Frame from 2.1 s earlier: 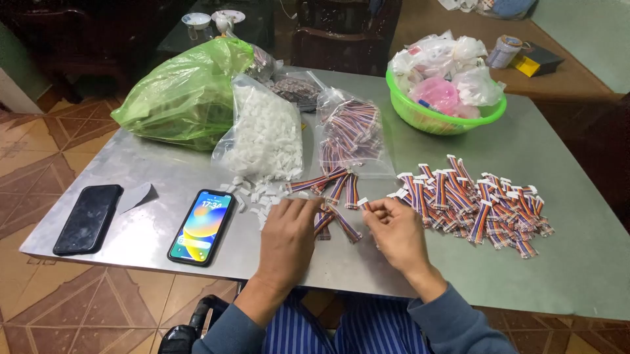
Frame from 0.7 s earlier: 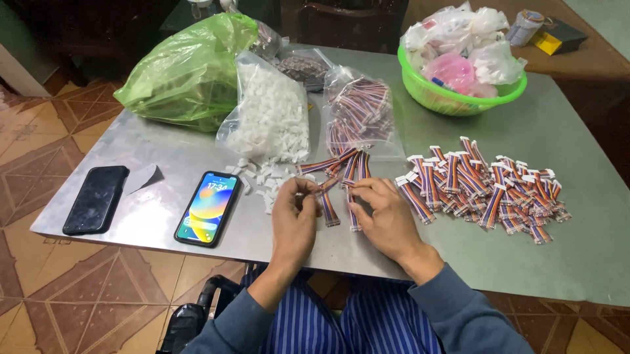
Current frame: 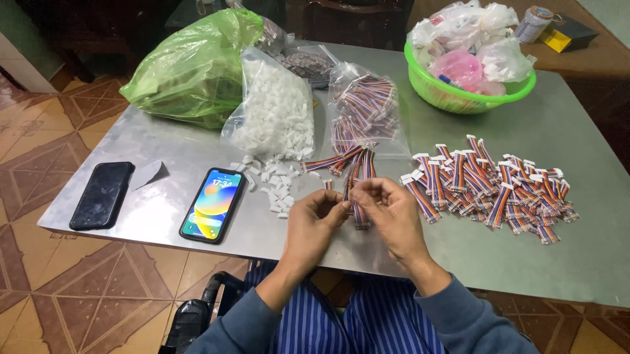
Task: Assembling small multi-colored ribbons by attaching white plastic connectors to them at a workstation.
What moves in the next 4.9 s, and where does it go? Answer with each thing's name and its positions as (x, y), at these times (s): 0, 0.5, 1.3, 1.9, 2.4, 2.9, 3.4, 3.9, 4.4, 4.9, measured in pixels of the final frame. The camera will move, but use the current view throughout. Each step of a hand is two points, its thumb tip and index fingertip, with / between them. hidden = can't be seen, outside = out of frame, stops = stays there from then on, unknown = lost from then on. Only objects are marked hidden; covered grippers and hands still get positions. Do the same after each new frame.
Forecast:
multi-colored striped ribbon: (348, 190) (355, 198) (357, 202) (353, 197) (355, 202) (355, 209) (345, 202) (369, 187) stops
left hand: (349, 204)/(349, 202) (358, 212)/(355, 212) (358, 221)/(356, 223) (358, 204)/(352, 193) (355, 201)/(353, 202) (351, 197)/(350, 200) (335, 194)/(333, 203) (303, 192)/(313, 166) (321, 195)/(322, 193) (348, 190)/(350, 180)
right hand: (350, 189)/(355, 188) (345, 206)/(350, 204) (350, 201)/(357, 202) (344, 206)/(350, 211) (340, 219)/(348, 223) (344, 216)/(347, 218) (340, 199)/(337, 206) (363, 184)/(364, 189) (358, 194)/(357, 197) (367, 192)/(364, 197)

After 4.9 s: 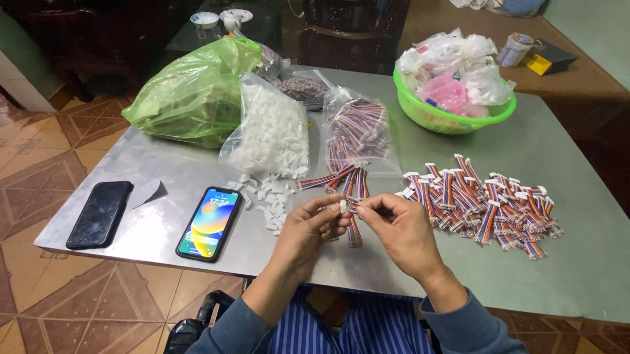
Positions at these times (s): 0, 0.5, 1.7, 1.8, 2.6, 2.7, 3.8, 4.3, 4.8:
multi-colored striped ribbon: (358, 207) (359, 211) (360, 214) (360, 214) (360, 213) (359, 214) (355, 216) (351, 217) (350, 218)
left hand: (341, 207)/(343, 198) (342, 207)/(345, 199) (345, 217)/(349, 202) (347, 217)/(351, 202) (345, 217)/(349, 204) (345, 217)/(349, 204) (344, 216)/(349, 204) (340, 205)/(343, 212) (341, 208)/(343, 222)
right hand: (359, 210)/(356, 214) (359, 214)/(356, 218) (354, 219)/(352, 220) (356, 216)/(353, 220) (353, 223)/(356, 227) (353, 224)/(355, 227) (350, 222)/(348, 226) (345, 218)/(344, 214) (348, 215)/(344, 225)

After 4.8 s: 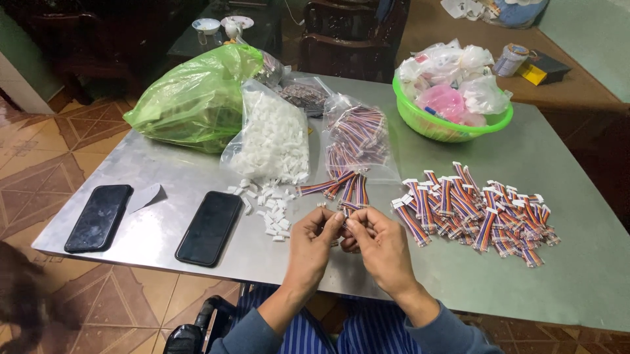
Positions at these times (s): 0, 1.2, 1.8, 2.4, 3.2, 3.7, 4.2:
multi-colored striped ribbon: (350, 223) (351, 226) (356, 242) (413, 206) (415, 217) stops
multi-colored striped ribbon: hidden hidden hidden (327, 209) (338, 214) (349, 216) (354, 226)
small white plastic connector: (345, 214) (344, 213) (343, 219) (400, 200) stops
left hand: (341, 214)/(344, 228) (340, 212)/(336, 230) (336, 211)/(333, 231) (326, 238)/(328, 233) (339, 226)/(323, 206) (350, 237)/(331, 215) (357, 250)/(337, 226)
right hand: (348, 221)/(345, 230) (342, 226)/(342, 233) (342, 227)/(345, 241) (396, 201)/(398, 192) (338, 219)/(337, 218) (341, 228)/(345, 225) (347, 219)/(349, 219)

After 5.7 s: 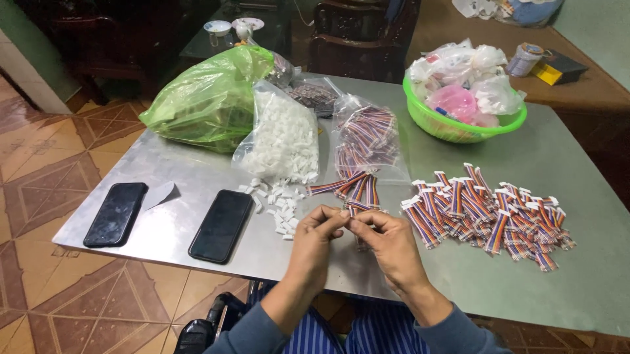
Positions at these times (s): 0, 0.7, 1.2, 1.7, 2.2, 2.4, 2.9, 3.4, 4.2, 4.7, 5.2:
multi-colored striped ribbon: (352, 215) (368, 215) (368, 217) (371, 217) (367, 213) (367, 213) (368, 214) (369, 220) stops
small white plastic connector: hidden hidden hidden (343, 210) (351, 211) (352, 211) (354, 213) (357, 218) stops
left hand: (350, 214)/(346, 221) (288, 240)/(288, 219) (335, 232)/(343, 231) (348, 220)/(340, 209) (348, 212)/(353, 203) (350, 212)/(354, 204) (351, 212)/(355, 204) (355, 217)/(357, 205) stops
right hand: (346, 223)/(346, 228) (360, 216)/(361, 218) (359, 220)/(361, 224) (362, 221)/(364, 222) (365, 220)/(363, 225) (364, 221)/(363, 226) (365, 220)/(363, 226) (364, 224)/(366, 231) (366, 224)/(361, 226) (363, 222)/(360, 225) (361, 229)/(363, 233)

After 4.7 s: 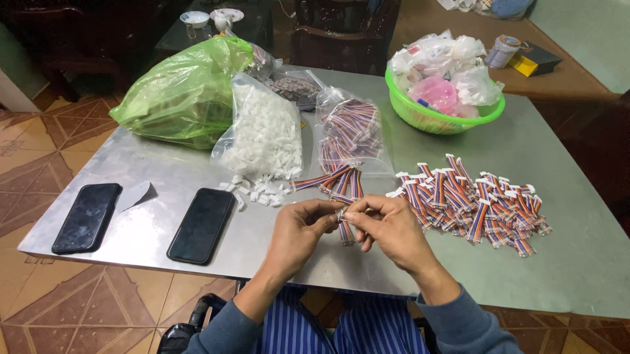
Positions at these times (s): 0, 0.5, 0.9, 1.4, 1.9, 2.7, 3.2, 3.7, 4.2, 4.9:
multi-colored striped ribbon: (352, 213) (352, 215) (352, 215) (352, 216) (351, 215) (350, 217) (351, 229) (346, 218) stops
left hand: (339, 217)/(343, 203) (338, 215)/(342, 203) (337, 216)/(340, 204) (337, 215)/(340, 204) (336, 212)/(340, 201) (338, 213)/(341, 203) (332, 202)/(337, 208) (335, 207)/(339, 217) (329, 200)/(327, 223) (332, 204)/(330, 223)
right hand: (348, 217)/(345, 220) (346, 224)/(348, 228) (348, 224)/(346, 227) (347, 219)/(345, 223) (343, 216)/(343, 215) (342, 223)/(342, 224) (339, 215)/(339, 213) (342, 213)/(337, 223) (332, 219)/(335, 223) (334, 217)/(332, 225)

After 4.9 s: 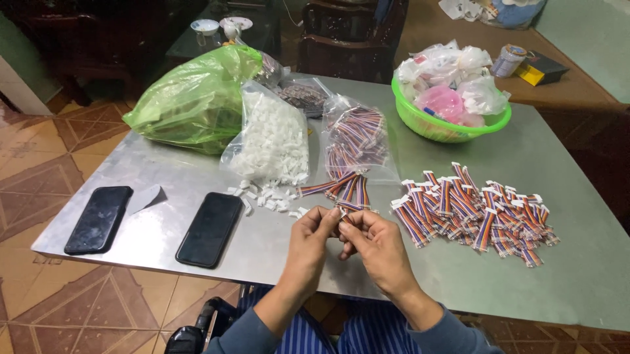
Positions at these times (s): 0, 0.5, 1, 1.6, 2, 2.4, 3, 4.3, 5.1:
multi-colored striped ribbon: (349, 223) (346, 228) (372, 216) (375, 219) (378, 222) (370, 231) (353, 246) (349, 241) (352, 240)
multi-colored striped ribbon: (351, 237) (351, 237) (351, 237) (336, 218) (333, 211) (341, 213) (345, 221) (354, 243) (358, 243)
small white plastic connector: (342, 211) (336, 218) (359, 199) (368, 194) (370, 197) (358, 205) (341, 218) (339, 214) (340, 212)
left hand: (338, 211)/(336, 230) (332, 210)/(330, 229) (329, 208)/(341, 205) (319, 243)/(327, 225) (303, 230)/(312, 229) (331, 218)/(335, 225) (337, 217)/(340, 223) (334, 212)/(337, 218) (341, 222)/(343, 227)
right hand: (340, 224)/(338, 232) (338, 229)/(335, 233) (360, 209)/(357, 215) (364, 206)/(364, 206) (368, 207)/(370, 217) (356, 218)/(357, 219) (340, 234)/(341, 237) (337, 238)/(340, 237) (346, 227)/(346, 222)

